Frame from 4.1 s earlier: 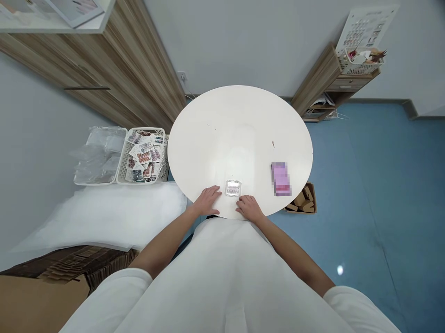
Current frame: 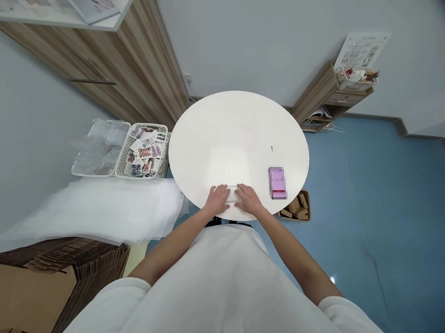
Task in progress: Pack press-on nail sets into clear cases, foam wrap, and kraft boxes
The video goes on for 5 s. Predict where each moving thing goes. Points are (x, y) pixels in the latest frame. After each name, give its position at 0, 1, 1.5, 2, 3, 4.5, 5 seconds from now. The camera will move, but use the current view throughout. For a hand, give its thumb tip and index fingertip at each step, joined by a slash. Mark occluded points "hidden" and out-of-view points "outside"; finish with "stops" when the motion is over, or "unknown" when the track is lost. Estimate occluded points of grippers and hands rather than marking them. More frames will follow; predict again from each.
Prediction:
white foam wrap sheet: (232, 188) (229, 193) (228, 190) (226, 198) (228, 189) (237, 185) (229, 186)
left hand: (228, 204)/(230, 192) (223, 196)/(222, 198) (211, 191)/(208, 184) (219, 214)/(226, 200) (206, 190)/(205, 187) (242, 208)/(244, 196) (225, 198)/(214, 194)
right hand: (238, 202)/(237, 192) (238, 199)/(237, 201) (248, 199)/(249, 189) (233, 214)/(230, 204) (254, 196)/(256, 191) (244, 193)/(240, 188) (239, 195)/(234, 183)

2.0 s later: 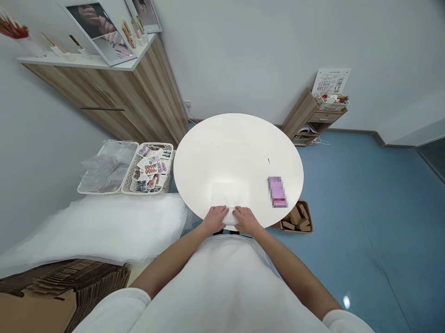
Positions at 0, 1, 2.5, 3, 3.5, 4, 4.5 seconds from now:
white foam wrap sheet: (230, 208) (231, 199) (240, 195) (232, 197) (226, 194) (227, 190) (227, 189)
left hand: (224, 225)/(230, 211) (210, 202)/(209, 199) (245, 217)/(247, 205) (228, 209)/(217, 206) (222, 198)/(219, 198) (228, 207)/(233, 200) (225, 204)/(229, 195)
right hand: (238, 225)/(233, 215) (256, 205)/(257, 201) (247, 202)/(242, 198) (242, 205)/(236, 194) (232, 204)/(228, 193) (231, 199)/(228, 192) (232, 197)/(231, 194)

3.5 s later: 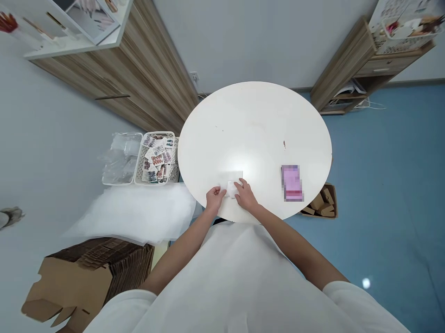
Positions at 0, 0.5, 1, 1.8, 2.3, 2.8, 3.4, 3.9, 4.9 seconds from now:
white foam wrap sheet: (232, 185) (232, 181) (232, 181) (229, 192) (231, 183) (230, 182) (230, 182) (221, 179) (188, 154)
left hand: (226, 191)/(223, 190) (233, 199)/(239, 192) (229, 197)/(235, 187) (229, 199)/(233, 194) (226, 185)/(222, 178) (227, 184)/(221, 179) (224, 185)/(220, 185) (217, 183)/(215, 182) (188, 165)/(182, 156)
right hand: (238, 196)/(234, 184) (236, 191)/(234, 183) (238, 189)/(237, 185) (232, 200)/(232, 195) (236, 184)/(240, 179) (238, 185)/(242, 180) (235, 185)/(238, 183) (227, 183)/(230, 180) (194, 160)/(198, 155)

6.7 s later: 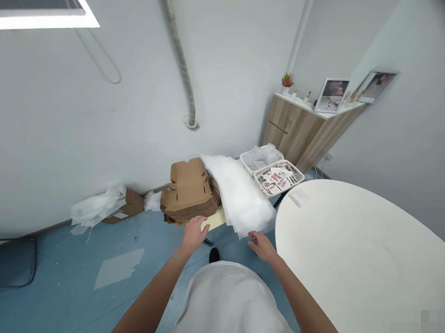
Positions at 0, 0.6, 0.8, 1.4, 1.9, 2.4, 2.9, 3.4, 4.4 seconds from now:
kraft cardboard mailer box: (187, 185) (189, 183) (189, 183) (190, 184) (185, 179) (187, 178) (188, 177) (193, 186) (296, 221)
left hand: (209, 224)/(208, 219) (191, 206)/(192, 206) (190, 206)/(190, 209) (191, 208)/(190, 202) (184, 202)/(188, 199) (184, 198)/(187, 203) (181, 197)/(184, 202) (180, 209)/(189, 208) (259, 210)/(250, 198)
right hand: (250, 242)/(248, 234) (209, 199)/(209, 195) (205, 198)/(205, 196) (213, 190)/(209, 190) (205, 179)/(204, 177) (200, 204)/(197, 199) (203, 208)/(199, 207) (215, 174)/(221, 172) (333, 229)/(328, 225)

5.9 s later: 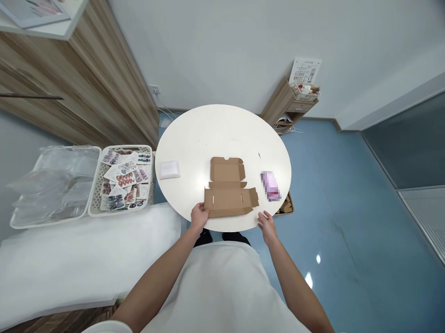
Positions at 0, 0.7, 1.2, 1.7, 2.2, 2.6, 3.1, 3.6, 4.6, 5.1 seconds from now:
left hand: (210, 208)/(208, 205) (216, 207)/(202, 206) (219, 211)/(204, 216) (221, 218)/(214, 199) (222, 222)/(226, 191) (220, 221)/(227, 193) (204, 213)/(196, 200) (217, 209)/(211, 202) (213, 201)/(214, 207) (220, 206)/(211, 200)
right hand: (261, 213)/(263, 209) (253, 195)/(252, 187) (244, 181)/(242, 174) (247, 184)/(240, 181) (247, 196)/(239, 192) (234, 220)/(232, 197) (234, 218)/(232, 194) (233, 217)/(231, 194) (239, 212)/(233, 191) (239, 210)/(233, 191)

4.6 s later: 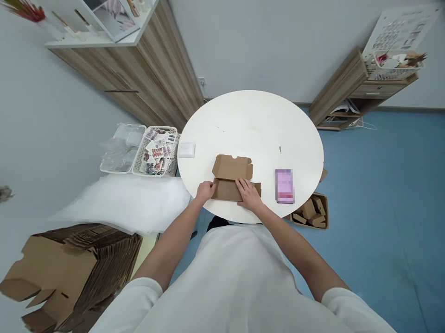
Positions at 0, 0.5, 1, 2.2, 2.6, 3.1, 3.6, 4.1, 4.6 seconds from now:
kraft cardboard mailer box: (232, 179) (230, 180) (231, 180) (234, 180) (237, 181) (239, 181) (243, 173) stops
left hand: (214, 186)/(215, 192) (219, 193)/(213, 184) (222, 204)/(220, 176) (227, 207)/(222, 178) (231, 209)/(225, 179) (222, 198)/(219, 191) (226, 189)/(223, 182) (220, 196)/(216, 190) (188, 171)/(183, 169)
right hand: (238, 204)/(235, 181) (240, 202)/(235, 181) (239, 204)/(236, 182) (248, 194)/(250, 191) (252, 196)/(252, 192) (254, 202)/(256, 194) (255, 200)/(257, 188) (258, 199)/(264, 188) (211, 186)/(214, 176)

